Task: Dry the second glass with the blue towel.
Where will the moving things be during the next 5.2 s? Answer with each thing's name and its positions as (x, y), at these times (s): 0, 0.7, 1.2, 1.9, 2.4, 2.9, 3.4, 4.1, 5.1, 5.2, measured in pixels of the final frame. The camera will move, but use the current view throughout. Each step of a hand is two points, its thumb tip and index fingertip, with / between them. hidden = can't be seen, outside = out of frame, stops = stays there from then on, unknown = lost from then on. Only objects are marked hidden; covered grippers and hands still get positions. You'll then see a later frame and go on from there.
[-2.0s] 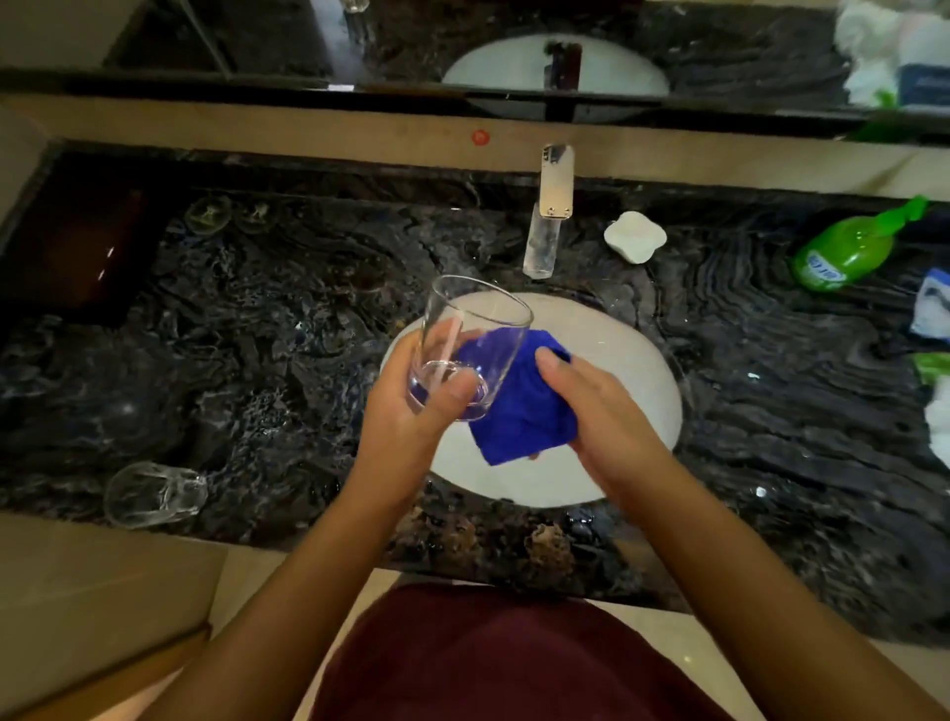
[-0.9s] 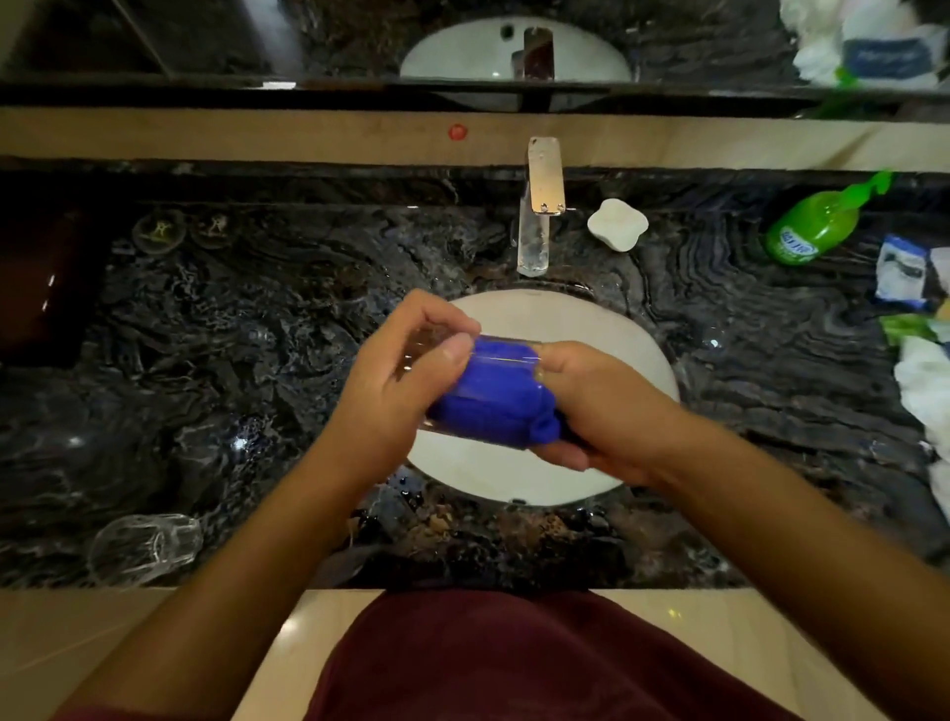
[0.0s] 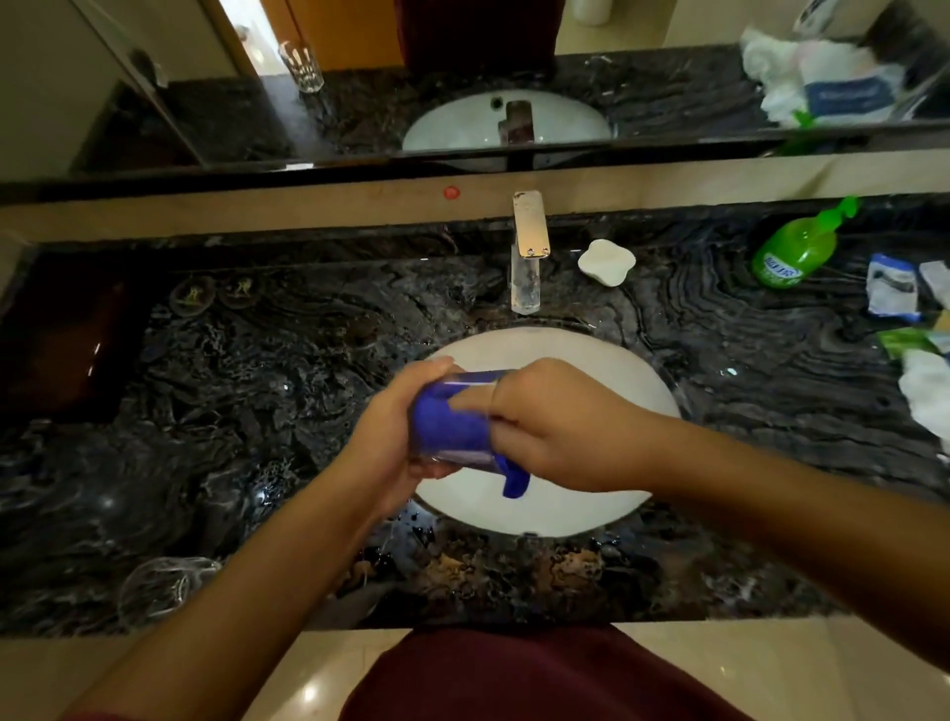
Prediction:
clear drinking glass: (457, 422) (455, 397) (459, 407) (470, 412) (471, 395) (493, 394) (517, 321) (501, 392) (261, 522) (263, 551)
blue towel: (459, 427) (471, 388) (472, 396) (485, 413) (542, 394) (502, 405) (581, 310) (541, 353) (375, 433) (393, 446)
left hand: (459, 361)/(468, 386) (419, 312)/(459, 338) (433, 316)/(459, 338) (448, 329)/(463, 351) (462, 309)/(489, 282) (469, 304)/(497, 327) (455, 295)/(526, 325) (489, 328)/(471, 361) (245, 477)/(261, 500) (264, 532)/(266, 537)
right hand: (474, 423)/(462, 437) (508, 397)/(466, 381) (488, 382)/(465, 407) (516, 429)/(450, 388) (540, 353)/(474, 359) (517, 407)/(471, 411) (531, 370)/(559, 293) (540, 315)/(510, 321) (387, 413)/(368, 429) (403, 428)/(387, 438)

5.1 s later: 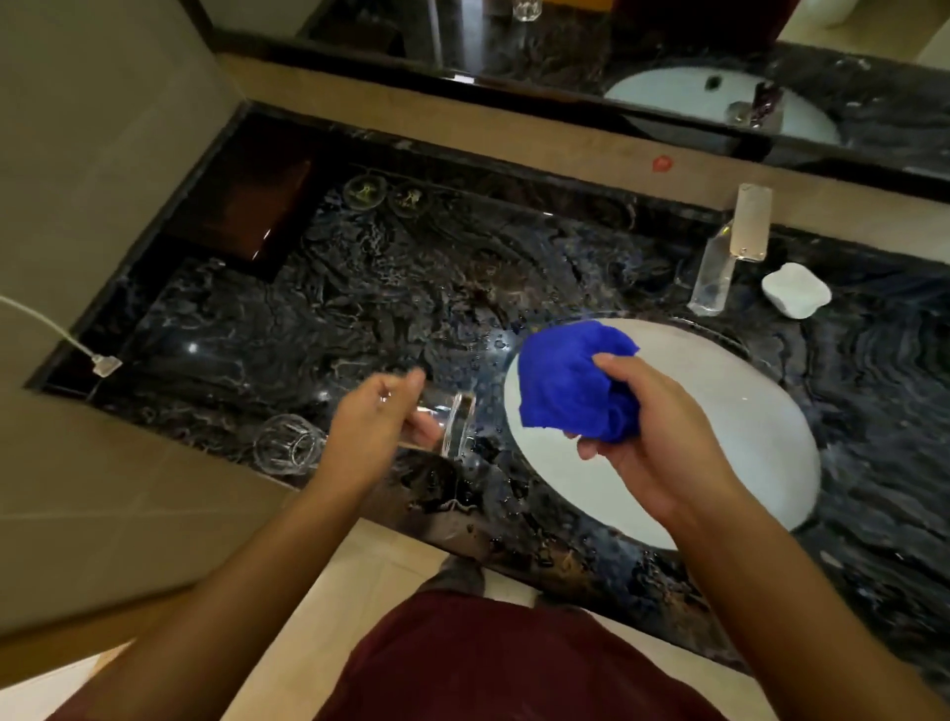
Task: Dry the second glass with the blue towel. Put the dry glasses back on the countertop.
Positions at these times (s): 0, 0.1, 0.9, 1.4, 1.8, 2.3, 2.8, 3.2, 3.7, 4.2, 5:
clear drinking glass: (430, 422) (417, 448) (361, 484) (367, 484) (363, 485) (358, 485) stops
blue towel: (574, 381) (565, 399) (537, 440) (542, 434) (539, 425) (550, 383) (519, 369) (444, 363) (440, 416) (436, 350) (385, 365)
left hand: (419, 376)/(421, 402) (413, 432)/(409, 436) (355, 516)/(357, 486) (380, 495)/(362, 495) (444, 434)/(434, 404) (518, 373)/(516, 361) (449, 326)/(447, 311) (483, 322)/(472, 334) (478, 379)/(481, 384) (413, 325)/(468, 370) (353, 353)/(349, 344)
right hand: (591, 366)/(571, 374) (581, 385)/(561, 389) (545, 426)/(532, 420) (548, 421)/(533, 412) (553, 401)/(527, 381) (585, 374)/(576, 342) (591, 360)/(577, 333) (516, 373)/(551, 336) (493, 358)/(491, 377) (459, 295)/(441, 288) (429, 365)/(433, 367)

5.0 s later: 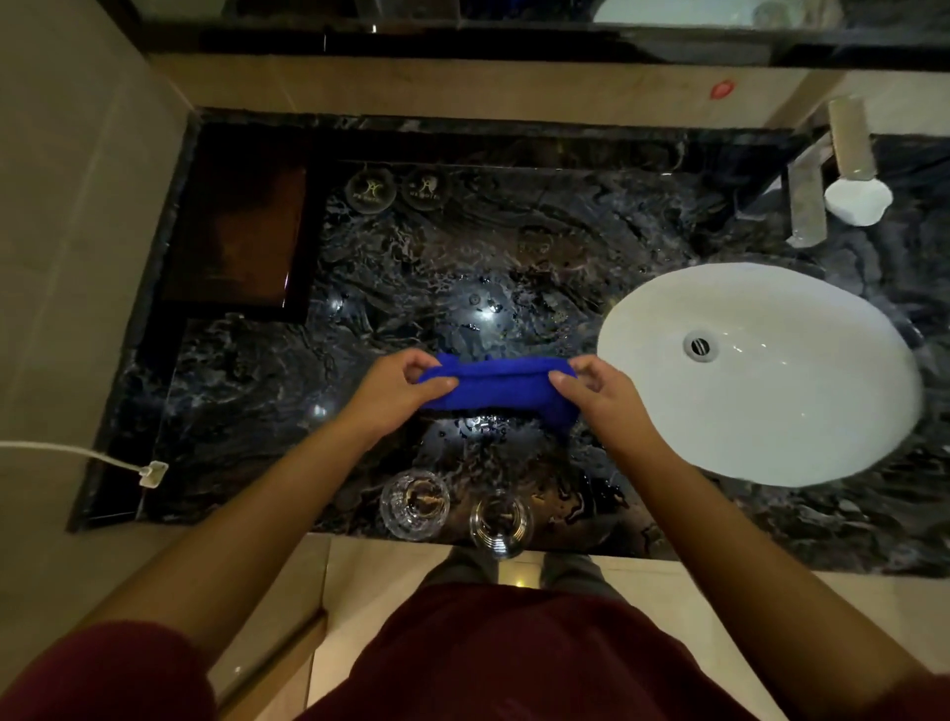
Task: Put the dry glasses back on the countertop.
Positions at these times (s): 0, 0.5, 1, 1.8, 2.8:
clear drinking glass: (500, 525) (500, 525) (500, 525) (499, 531) (438, 163)
clear faceted drinking glass: (416, 504) (416, 504) (416, 504) (420, 509) (342, 170)
blue towel: (500, 388) (506, 407) stops
left hand: (453, 384)/(444, 374) (455, 386)/(452, 364) (460, 406)/(479, 379) (429, 542)/(438, 470) (358, 193)/(338, 125)
right hand: (553, 376)/(556, 377) (561, 401)/(561, 377) (548, 435)/(538, 390) (502, 564)/(461, 507) (420, 172)/(430, 113)

